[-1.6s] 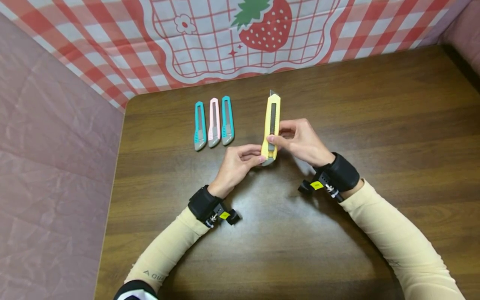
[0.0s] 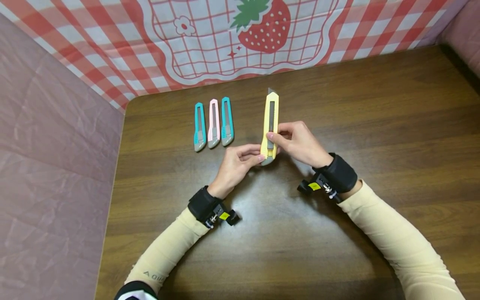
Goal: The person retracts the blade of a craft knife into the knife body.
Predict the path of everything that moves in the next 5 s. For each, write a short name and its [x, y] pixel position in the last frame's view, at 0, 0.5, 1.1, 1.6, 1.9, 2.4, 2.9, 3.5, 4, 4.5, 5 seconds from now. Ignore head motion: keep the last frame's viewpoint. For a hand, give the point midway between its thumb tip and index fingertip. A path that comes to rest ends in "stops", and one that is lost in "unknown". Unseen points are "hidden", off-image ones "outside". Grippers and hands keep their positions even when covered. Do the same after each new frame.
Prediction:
yellow craft knife: [271, 127] [270, 127] [268, 125] [268, 124] [265, 124] [265, 125] [265, 124] [264, 123] [262, 123] [259, 112] [246, 112]
left hand: [269, 153] [268, 152] [266, 150] [266, 150] [265, 149] [266, 149] [266, 149] [264, 148] [261, 147] [251, 139] [248, 138]
right hand: [271, 138] [271, 139] [269, 138] [269, 138] [268, 140] [268, 140] [269, 141] [267, 139] [265, 137] [263, 123] [251, 121]

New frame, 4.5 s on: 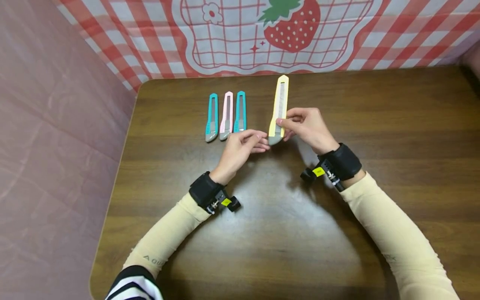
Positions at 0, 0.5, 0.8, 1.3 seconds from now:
yellow craft knife: [280, 110] [263, 109] [258, 110] [254, 112]
right hand: [282, 122] [268, 118] [263, 121] [261, 121]

